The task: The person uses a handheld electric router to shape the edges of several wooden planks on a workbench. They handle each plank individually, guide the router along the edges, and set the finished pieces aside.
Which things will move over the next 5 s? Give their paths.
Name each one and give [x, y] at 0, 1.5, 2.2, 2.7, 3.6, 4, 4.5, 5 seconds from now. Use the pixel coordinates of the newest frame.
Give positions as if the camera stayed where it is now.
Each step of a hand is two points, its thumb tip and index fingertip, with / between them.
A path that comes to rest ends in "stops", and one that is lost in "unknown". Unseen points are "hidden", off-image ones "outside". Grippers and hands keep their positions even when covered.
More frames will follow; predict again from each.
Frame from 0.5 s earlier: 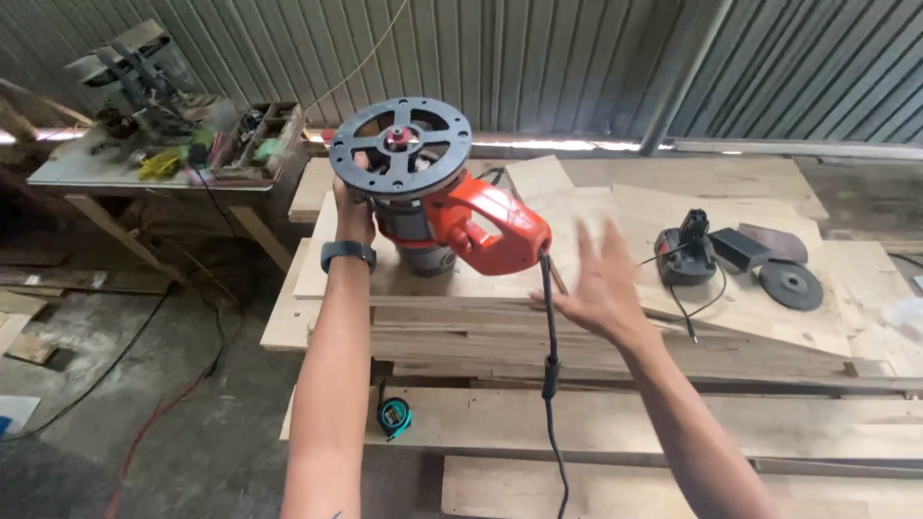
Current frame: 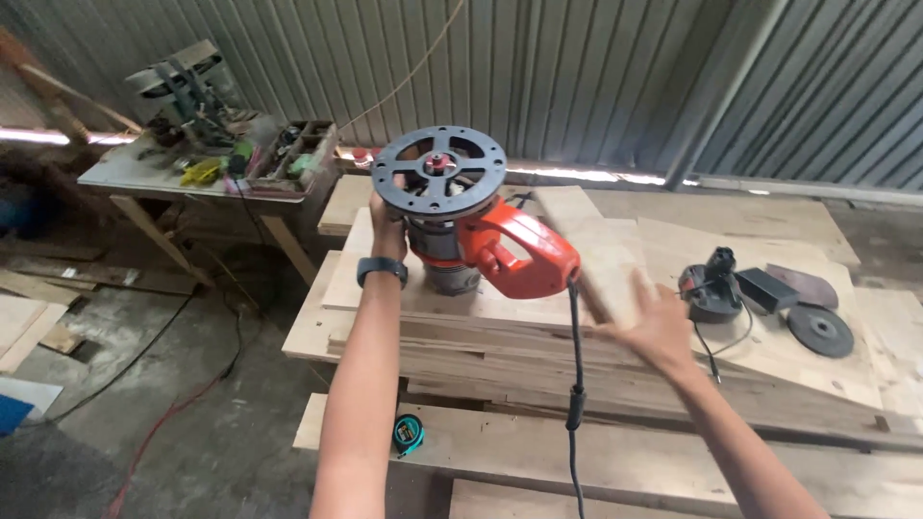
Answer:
short pale wooden plank: [598, 259] [494, 134] [476, 127] [466, 130] [475, 128] [462, 128] [453, 129] [462, 131]
left hand: [401, 166]/[398, 159] [401, 168]/[400, 159] [415, 171]/[404, 163] [342, 179]/[331, 166] [439, 152]/[434, 155] [374, 131]/[357, 119] [508, 268]/[442, 188] [478, 261]/[414, 204]
right hand: [589, 328]/[634, 272] [511, 214]/[530, 149] [519, 208]/[520, 143] [518, 209]/[512, 146] [523, 210]/[517, 146] [529, 207]/[515, 141] [549, 198]/[507, 135] [570, 176]/[509, 129]

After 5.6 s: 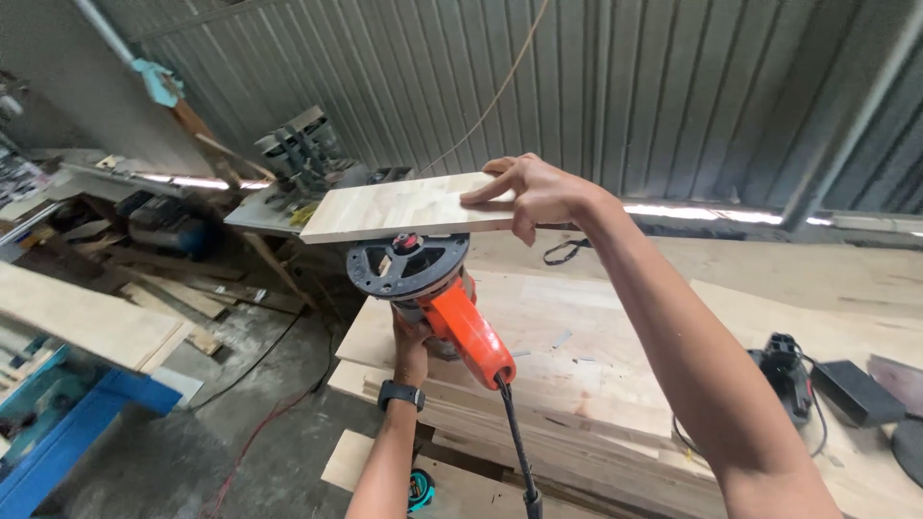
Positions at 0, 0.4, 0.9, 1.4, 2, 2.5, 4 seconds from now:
short pale wooden plank: [425, 206] [420, 206] [417, 207] [417, 208] [419, 206] [418, 208] [593, 340]
left hand: [429, 318]/[400, 275] [431, 318]/[400, 273] [427, 317]/[395, 269] [394, 291]/[369, 266] [400, 293]/[353, 261] [405, 297]/[341, 256] [441, 501]/[415, 471]
right hand: [531, 245]/[469, 201] [537, 243]/[473, 200] [533, 242]/[472, 200] [534, 242]/[474, 200] [532, 245]/[472, 201] [530, 252]/[472, 205] [601, 445]/[659, 400]

